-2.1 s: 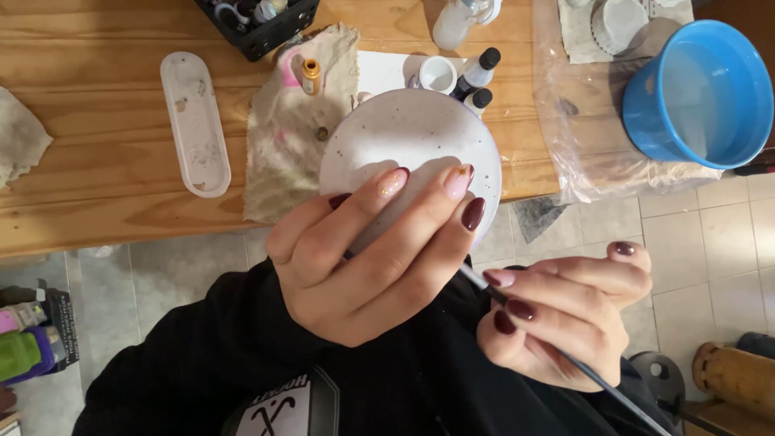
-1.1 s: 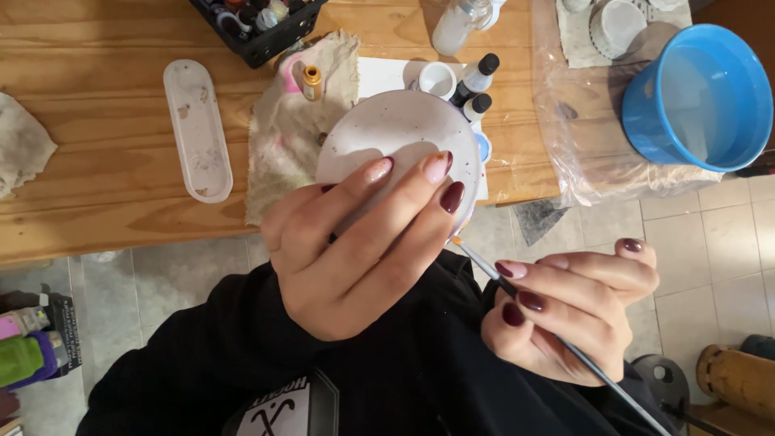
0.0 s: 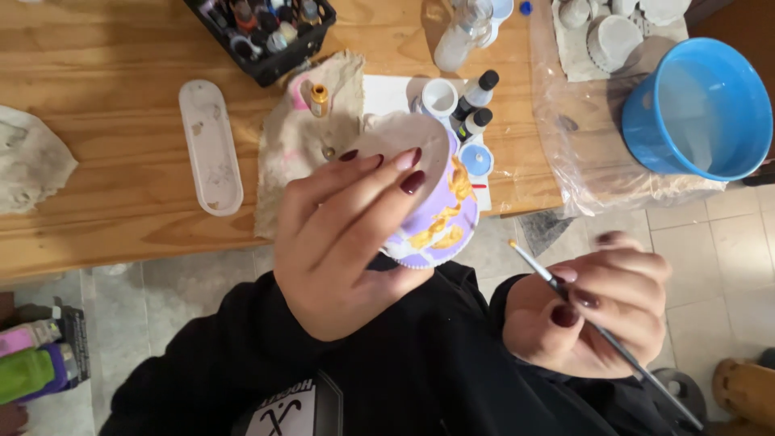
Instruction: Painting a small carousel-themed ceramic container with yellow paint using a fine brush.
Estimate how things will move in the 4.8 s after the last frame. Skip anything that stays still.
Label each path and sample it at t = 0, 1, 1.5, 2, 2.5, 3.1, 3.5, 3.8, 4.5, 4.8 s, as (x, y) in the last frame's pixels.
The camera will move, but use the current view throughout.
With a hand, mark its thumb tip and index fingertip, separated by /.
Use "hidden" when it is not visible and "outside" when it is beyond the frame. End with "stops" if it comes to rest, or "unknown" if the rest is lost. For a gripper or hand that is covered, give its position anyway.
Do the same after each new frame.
purple carousel ceramic container: (419, 189) (425, 189) (417, 187) (394, 183) (395, 181) (391, 181) (387, 181) (383, 179) (403, 180) (412, 181)
fine black-handled paintbrush: (603, 332) (547, 336) (538, 333) (539, 336) (548, 237) (549, 276) (527, 325) (522, 326) (536, 321) (581, 298)
left hand: (429, 245)/(410, 179) (425, 233)/(409, 180) (424, 231)/(414, 183) (425, 221)/(419, 194) (420, 214)/(415, 188) (415, 211)/(407, 189) (415, 214)/(409, 190) (416, 222)/(411, 192) (420, 216)/(399, 180) (417, 238)/(375, 177)
right hand: (569, 307)/(590, 297) (496, 300)/(523, 292) (493, 302)/(517, 294) (493, 300)/(517, 295) (526, 233)/(520, 236) (533, 275)/(542, 253) (487, 290)/(495, 278) (482, 288)/(487, 277) (498, 290)/(502, 275) (568, 296)/(569, 267)

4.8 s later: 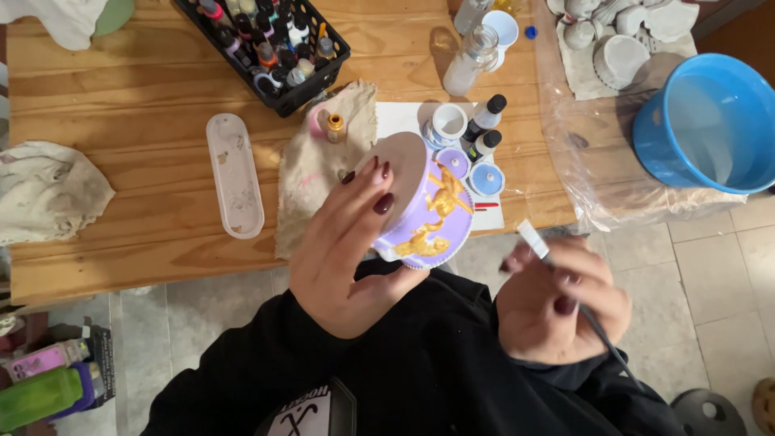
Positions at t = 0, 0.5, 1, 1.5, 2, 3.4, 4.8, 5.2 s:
purple carousel ceramic container: (418, 201) (398, 184) (423, 163) (472, 194) (397, 255) (319, 217) (385, 285) (389, 294)
fine black-handled paintbrush: (584, 309) (513, 247) (469, 234) (554, 224) (539, 210) (378, 197) (562, 261) (580, 275)
left hand: (425, 253)/(384, 198) (427, 225)/(346, 178) (442, 242)/(378, 148) (402, 266)/(386, 193) (398, 281)/(394, 216) (328, 236)/(303, 190) (393, 336)/(402, 233) (405, 352)/(416, 240)
right hand: (571, 307)/(571, 279) (473, 261)/(507, 196) (402, 278)/(482, 176) (429, 256)/(549, 198) (451, 309)/(540, 176) (367, 198)/(366, 195) (494, 284)/(505, 275) (500, 291)/(513, 284)

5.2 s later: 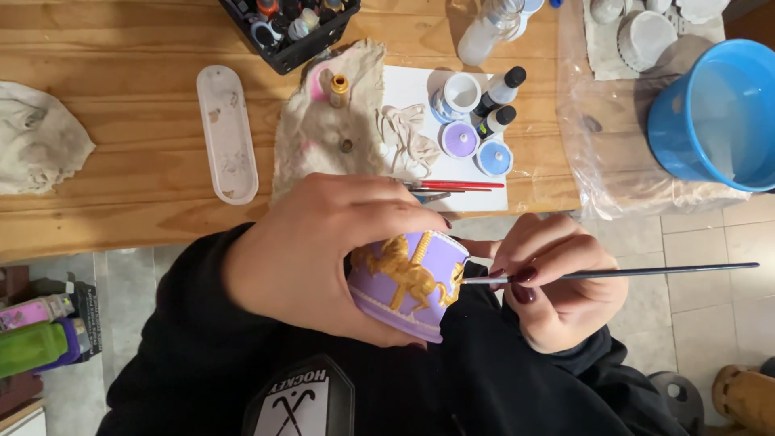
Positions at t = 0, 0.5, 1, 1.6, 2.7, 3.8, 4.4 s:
purple carousel ceramic container: (407, 281) (407, 280) (409, 280) (409, 281) (410, 281) (418, 292) (419, 288)
fine black-handled paintbrush: (608, 272) (606, 272) (604, 269) (602, 271) (599, 262) (614, 340) (613, 337)
left hand: (419, 341)/(441, 226) (423, 341)/(442, 224) (424, 340)/(442, 222) (421, 341)/(439, 222) (423, 341)/(440, 231) (427, 331)/(444, 248) (431, 328)/(448, 240)
right hand: (519, 282)/(533, 275) (516, 282)/(531, 275) (512, 280)/(528, 275) (514, 283)/(528, 276) (513, 270)/(525, 269) (522, 317)/(555, 303) (512, 313)/(545, 297)

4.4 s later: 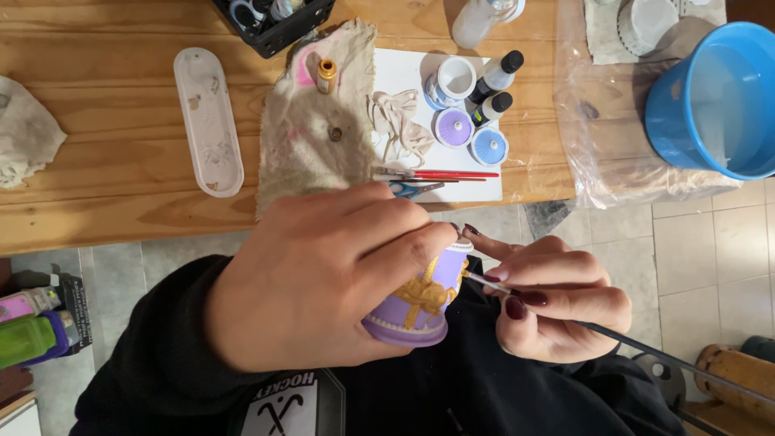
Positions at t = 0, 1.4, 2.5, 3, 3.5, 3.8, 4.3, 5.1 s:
purple carousel ceramic container: (414, 286) (415, 282) (402, 275) stops
fine black-handled paintbrush: (615, 335) (612, 333) (608, 319) (608, 317) stops
left hand: (426, 327)/(446, 236) (427, 321)/(443, 231) (418, 337)/(439, 218) stops
right hand: (511, 310)/(545, 293) (508, 304)/(539, 293) (507, 307)/(533, 294) (507, 305)/(533, 292) (506, 304)/(531, 292) stops

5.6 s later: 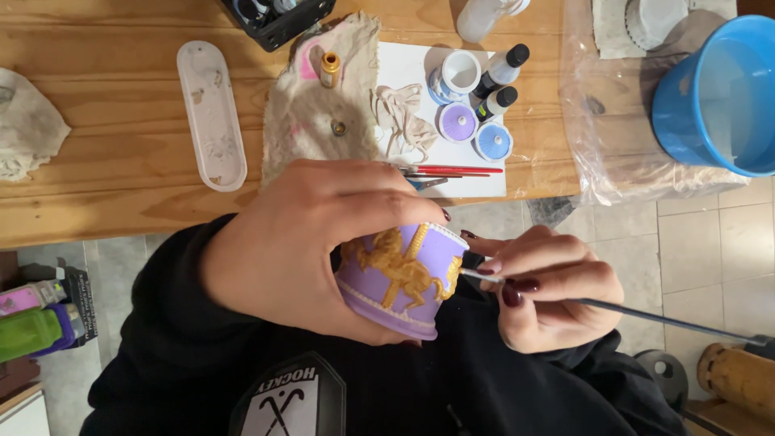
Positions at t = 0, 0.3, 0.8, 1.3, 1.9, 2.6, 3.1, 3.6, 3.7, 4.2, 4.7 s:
purple carousel ceramic container: (400, 275) (400, 278) (414, 260) (415, 259) (414, 259) (417, 259) (417, 262) (415, 264) stops
fine black-handled paintbrush: (613, 308) (612, 310) (609, 337) (599, 345) (596, 346) (600, 344) (608, 344) (610, 337) (612, 331) (608, 333) (613, 346)
left hand: (417, 333)/(440, 218) (421, 325)/(443, 230) (428, 293)/(457, 241) (429, 289)/(460, 240) (433, 282)/(458, 241) (436, 279)/(460, 242) (430, 297)/(463, 245) (431, 297)/(461, 245) (430, 296)/(460, 244) (426, 305)/(456, 243) (423, 312)/(457, 244)
right hand: (507, 291)/(536, 282) (513, 305)/(542, 289) (497, 308)/(535, 298) (491, 312)/(528, 305) (488, 312)/(524, 306) (490, 311)/(525, 303) (498, 315)/(538, 309) (497, 312)/(535, 302) (502, 303)/(539, 295) (499, 307)/(534, 299) (504, 319)/(546, 310)

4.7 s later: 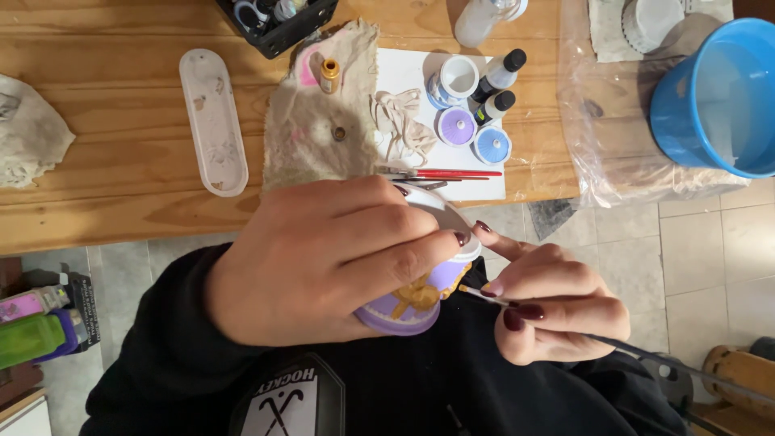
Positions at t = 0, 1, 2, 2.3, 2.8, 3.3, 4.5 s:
fine black-handled paintbrush: (614, 343) (606, 347) (622, 323) (622, 316) (619, 314) (614, 320) (605, 335)
left hand: (424, 309)/(456, 240) (420, 314)/(447, 235) (417, 314)/(426, 225) (418, 309)/(424, 222) (413, 309)/(421, 219) (417, 307)/(423, 216) (409, 307)/(416, 197)
right hand: (505, 317)/(547, 308) (497, 315)/(538, 310) (511, 291)/(549, 274) (512, 288)/(546, 273) (511, 290)/(543, 279) (502, 298)/(534, 287) (496, 306)/(530, 297)

